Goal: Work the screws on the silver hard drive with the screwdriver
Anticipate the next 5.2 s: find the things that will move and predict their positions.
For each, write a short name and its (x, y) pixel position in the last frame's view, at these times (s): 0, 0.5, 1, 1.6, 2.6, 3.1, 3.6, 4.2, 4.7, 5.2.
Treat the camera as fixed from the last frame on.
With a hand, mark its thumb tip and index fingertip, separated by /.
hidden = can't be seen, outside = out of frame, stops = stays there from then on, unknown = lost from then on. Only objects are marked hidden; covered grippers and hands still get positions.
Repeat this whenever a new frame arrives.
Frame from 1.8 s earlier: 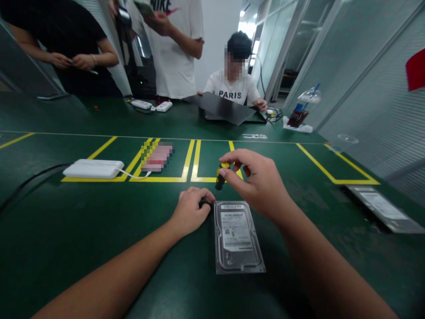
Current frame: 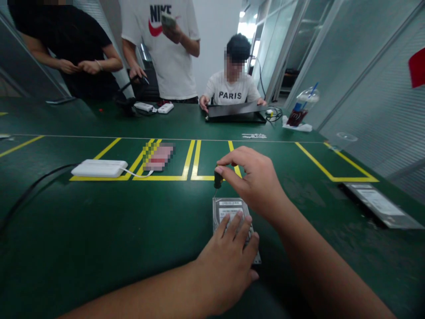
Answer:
black and yellow screwdriver: (218, 176) (220, 178) (217, 179) (221, 189) (217, 176) stops
left hand: (261, 275)/(258, 234) (267, 271)/(258, 233) (263, 267)/(258, 233) (262, 268)/(259, 237) (262, 269)/(258, 235) (261, 269)/(263, 241) stops
right hand: (218, 167)/(219, 169) (219, 168)/(221, 170) (220, 169)/(215, 170) (226, 187)/(226, 187) (216, 168)/(216, 166) (218, 166)/(216, 164) (218, 167)/(216, 163) (221, 168)/(213, 159) (221, 166)/(213, 160) (219, 166)/(216, 162)

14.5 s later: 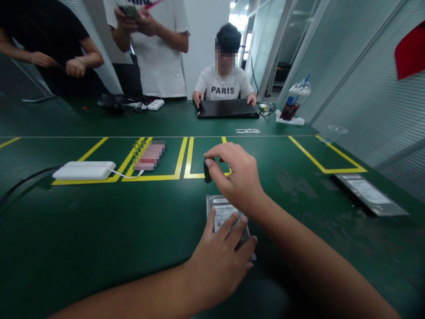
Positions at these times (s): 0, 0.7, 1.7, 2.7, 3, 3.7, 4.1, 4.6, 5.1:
right hand: (210, 160)/(204, 160) (210, 162)/(204, 160) (203, 163)/(205, 162) (210, 162)/(207, 159) (208, 163)/(206, 161) (206, 164)/(206, 159) (203, 166)/(203, 160) (205, 165)/(205, 160) (212, 163)/(204, 159)

